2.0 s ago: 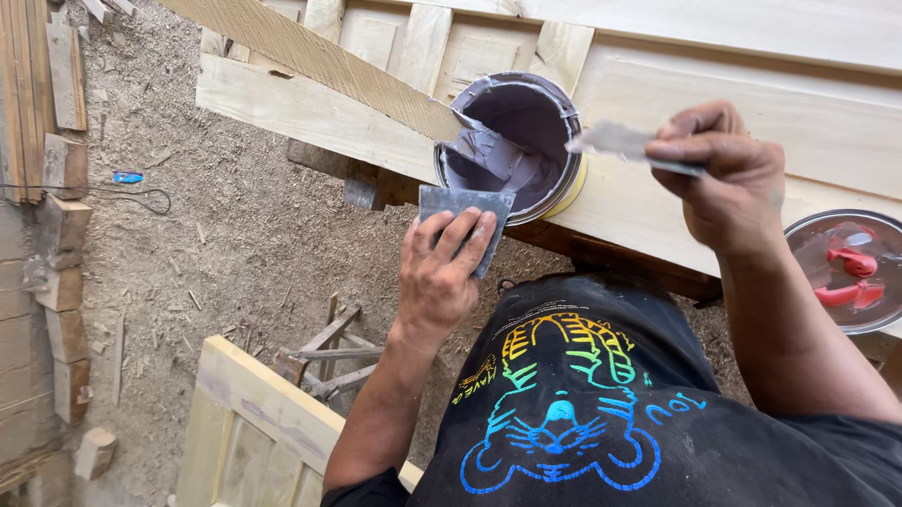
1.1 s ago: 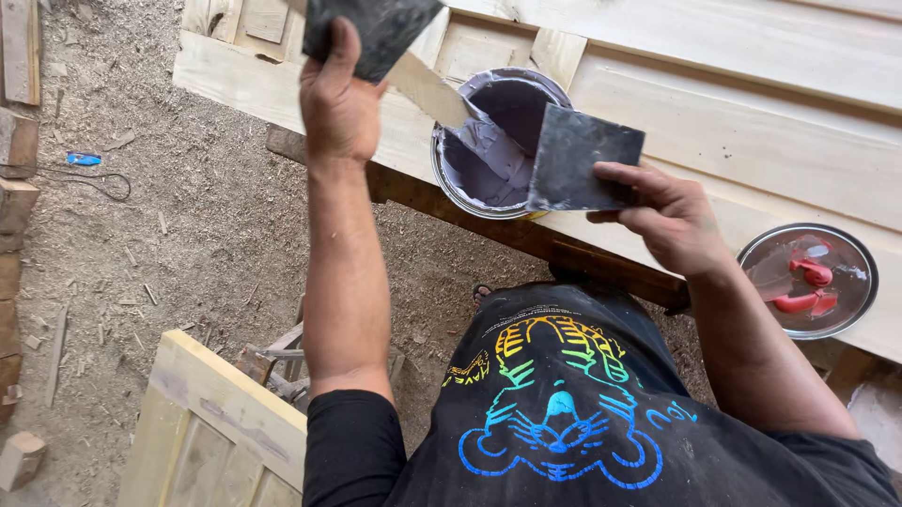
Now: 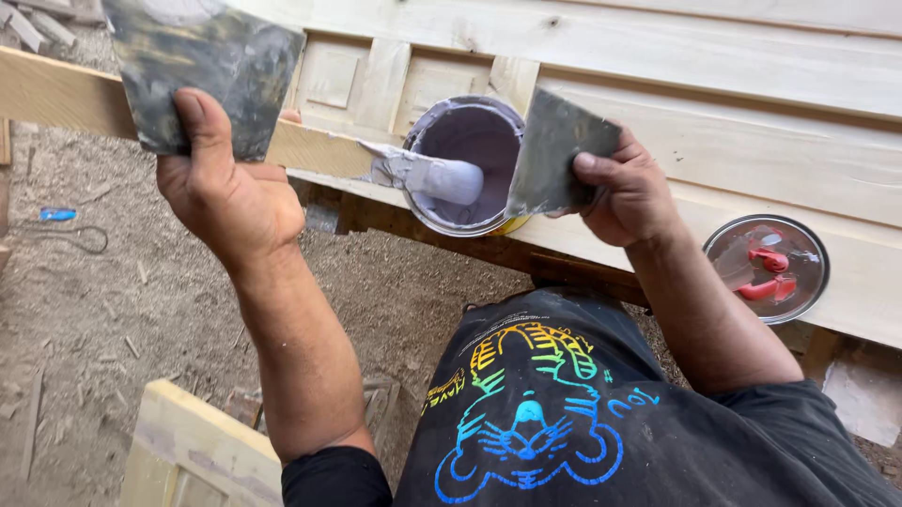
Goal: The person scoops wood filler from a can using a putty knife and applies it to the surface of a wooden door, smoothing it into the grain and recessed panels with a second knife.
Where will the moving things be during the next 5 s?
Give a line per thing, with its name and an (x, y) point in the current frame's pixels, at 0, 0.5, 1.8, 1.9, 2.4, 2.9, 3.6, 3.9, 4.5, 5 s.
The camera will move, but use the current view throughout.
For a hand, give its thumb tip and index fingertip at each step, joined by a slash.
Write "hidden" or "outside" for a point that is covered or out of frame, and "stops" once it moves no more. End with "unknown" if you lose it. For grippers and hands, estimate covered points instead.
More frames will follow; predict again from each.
grey mottled metal scraper blade: (204, 73) (273, 68) (345, 29) (267, 90) (6, 96) (297, 99) (98, 79) (55, 88) (384, 6) (175, 108)
dark metal scraper blade: (561, 155) (555, 188) (578, 147) (574, 143) (522, 161) (514, 163) (547, 161) (521, 155) (587, 132) (553, 149)
long wooden stirring stick: (197, 124) (230, 106) (317, 64) (292, 141) (99, 150) (203, 161) (138, 118) (134, 139) (333, 48) (225, 144)
left hand: (192, 100)/(202, 82) (255, 94)/(268, 87) (369, 60)/(390, 71) (273, 100)/(297, 86) outside (291, 157)/(329, 186) (76, 85)/(82, 55) (26, 105)/(38, 60) (410, 82)/(432, 89) (150, 112)/(175, 90)
right hand: (579, 158)/(572, 128) (564, 216)/(560, 224) (574, 118)/(588, 83) (587, 146)/(605, 111) (534, 164)/(549, 145) (520, 173)/(538, 151) (564, 164)/(574, 120) (536, 162)/(550, 120) (568, 136)/(579, 86) (565, 154)/(582, 102)

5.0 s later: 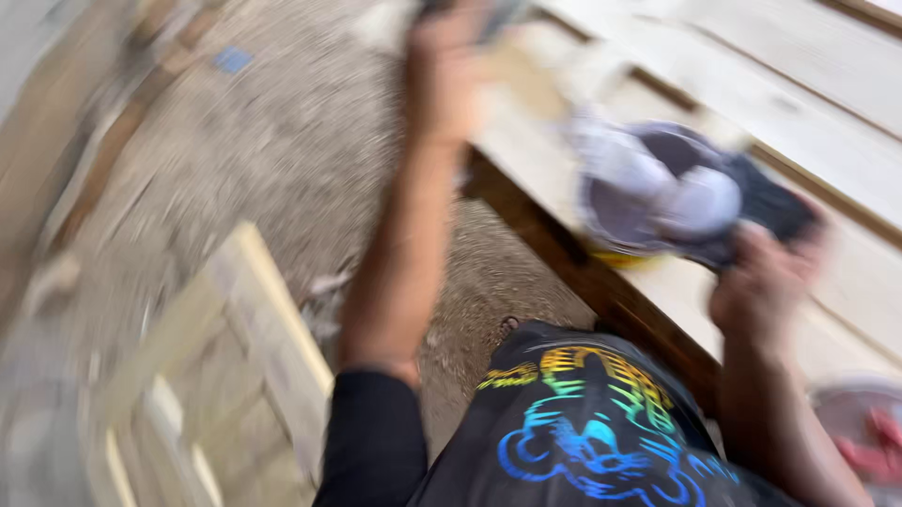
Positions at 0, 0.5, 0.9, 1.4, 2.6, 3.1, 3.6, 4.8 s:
grey mottled metal scraper blade: (472, 11) outside (630, 33) (663, 106) (584, 283) (749, 477) outside (780, 434)
dark metal scraper blade: (740, 211) (704, 206) (696, 196) hidden (732, 306) outside outside outside
long wooden stirring stick: (486, 59) (463, 23) (564, 30) (608, 21) stops
left hand: (459, 5)/outside outside (621, 85)/(617, 115) (640, 127)/(651, 98) (568, 294)/(600, 279) (738, 468)/(762, 460) outside (756, 446)/(807, 439)
right hand: (751, 221)/(801, 182) (714, 223)/(758, 194) (733, 208)/(734, 183) unknown

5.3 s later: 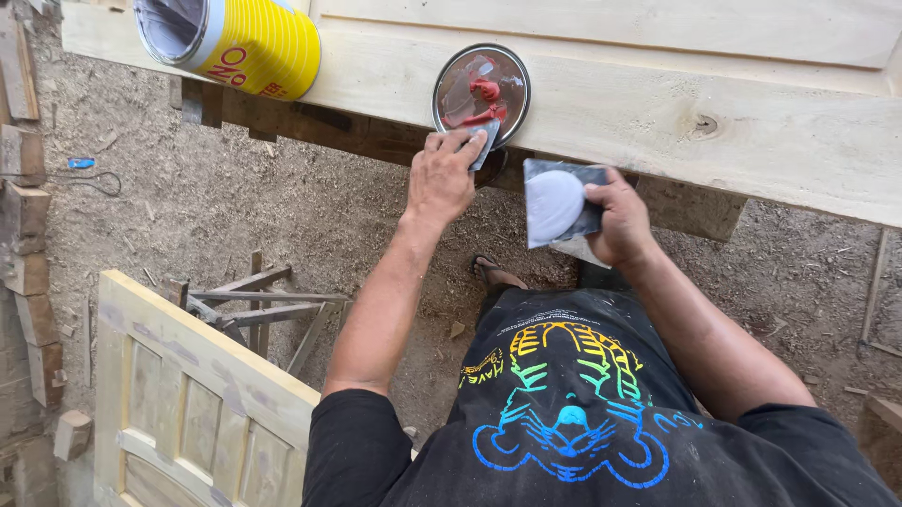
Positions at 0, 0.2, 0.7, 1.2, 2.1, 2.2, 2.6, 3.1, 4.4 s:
grey mottled metal scraper blade: (475, 141) (448, 131) (403, 119) (401, 205) (169, 430) (168, 448) outside (56, 476) outside
dark metal scraper blade: (564, 203) (526, 203) (492, 154) (425, 166) (226, 370) (212, 390) (177, 408) (112, 417) (198, 491)
left hand: (462, 161)/(478, 136) (443, 146)/(452, 132) (399, 126)/(410, 108) (375, 218)/(398, 184) (190, 447)/(156, 422) (197, 465)/(158, 446) outside (63, 487)/(46, 472) outside
right hand: (589, 186)/(583, 170) (550, 188)/(537, 171) (526, 148)/(513, 135) (446, 155)/(435, 143) (221, 350)/(212, 364) (206, 369)/(199, 385) (165, 391)/(163, 397) (90, 408)/(114, 405) (163, 489)/(184, 494)

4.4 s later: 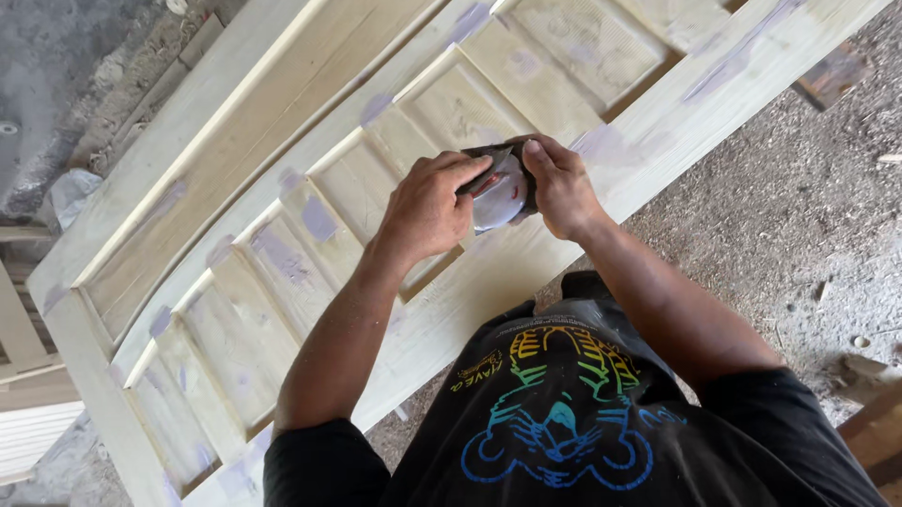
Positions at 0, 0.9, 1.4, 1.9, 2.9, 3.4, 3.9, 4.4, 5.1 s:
grey mottled metal scraper blade: (479, 172) (429, 147) (434, 185) (515, 159) (456, 284) (452, 349) (399, 373) (424, 331) (487, 340)
dark metal scraper blade: (503, 186) (456, 135) (503, 158) (529, 183) (477, 265) (447, 287) (416, 314) (476, 250) (549, 259)
left hand: (463, 194)/(485, 159) (440, 174)/(442, 131) (436, 203)/(440, 164) (524, 170)/(529, 141) (457, 284)/(453, 255) (443, 357)/(458, 334) (443, 398)/(418, 374) (433, 340)/(428, 316) (485, 350)/(483, 330)
right hand: (532, 138)/(507, 144) (471, 94)/(451, 102) (524, 122)/(510, 127) (540, 142)/(529, 144) (466, 221)/(449, 231) (429, 247)/(439, 264) (422, 274)/(399, 287) (487, 221)/(467, 235) (550, 235)/(532, 234)

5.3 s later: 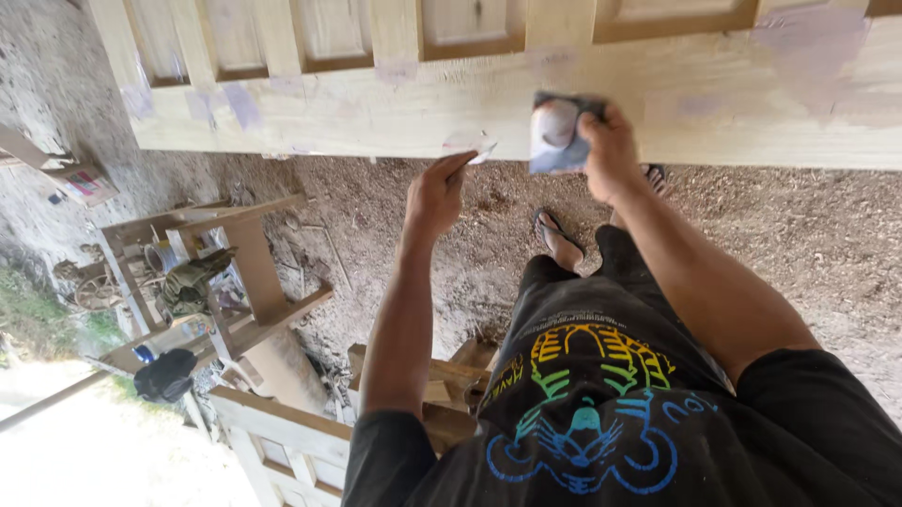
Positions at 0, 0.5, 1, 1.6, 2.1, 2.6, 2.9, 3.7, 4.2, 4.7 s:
grey mottled metal scraper blade: (462, 162) (412, 223) (408, 182) (512, 124) (499, 135) (410, 107) (394, 127) (322, 160) (404, 126) (449, 155)
dark metal scraper blade: (565, 132) (442, 162) (489, 149) (536, 109) (554, 65) (469, 98) (441, 89) (398, 68) (501, 107) (707, 115)
left hand: (459, 172)/(470, 158) (426, 238)/(414, 210) (424, 186)/(427, 165) (509, 153)/(547, 108) (524, 180)/(525, 136) (407, 118)/(413, 79) (403, 129)/(405, 96) (330, 181)/(308, 156) (410, 148)/(422, 128) (450, 160)/(451, 144)
right hand: (579, 111)/(571, 93) (467, 137)/(447, 125) (520, 114)/(499, 99) (577, 53)/(547, 45) (608, 10)/(560, 4) (491, 60)/(483, 12) (438, 34)/(430, 5) (430, 45)/(403, 36) (553, 39)/(515, 32) (770, 77)/(737, 62)

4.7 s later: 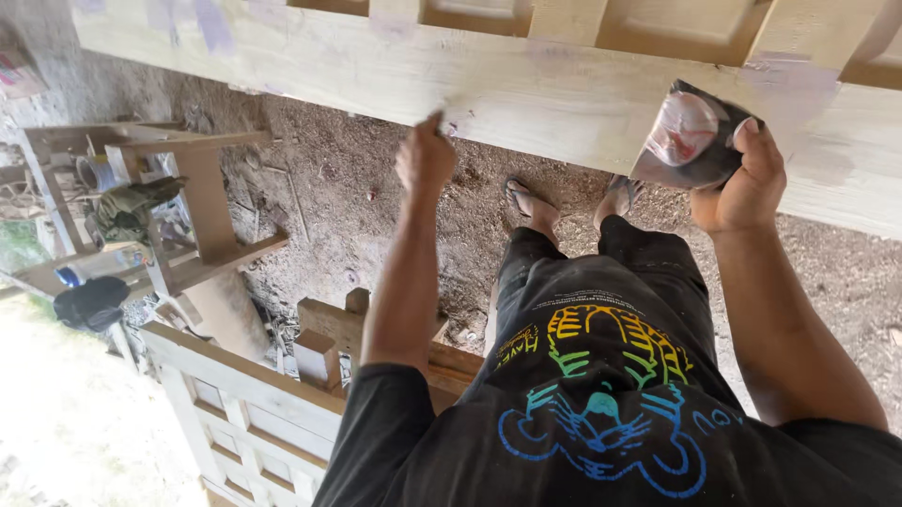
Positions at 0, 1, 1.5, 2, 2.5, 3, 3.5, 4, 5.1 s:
grey mottled metal scraper blade: (437, 121) (467, 152) (423, 173) (346, 19) outside (678, 7) (554, 91) outside outside
dark metal scraper blade: (691, 138) (714, 103) (516, 88) (457, 2) outside (673, 26) (668, 123) (621, 22) outside
left hand: (437, 127)/(440, 110) (458, 160)/(460, 139) (442, 216)/(418, 170) (373, 36)/(372, 10) (466, 9)/outside (665, 87)/outside (542, 112)/(597, 84) (596, 11)/outside (462, 74)/(509, 12)
right hand: (754, 115)/(730, 93) (796, 52)/(725, 52) (594, 33)/(544, 12) outside outside outside (753, 83)/(713, 59) outside outside

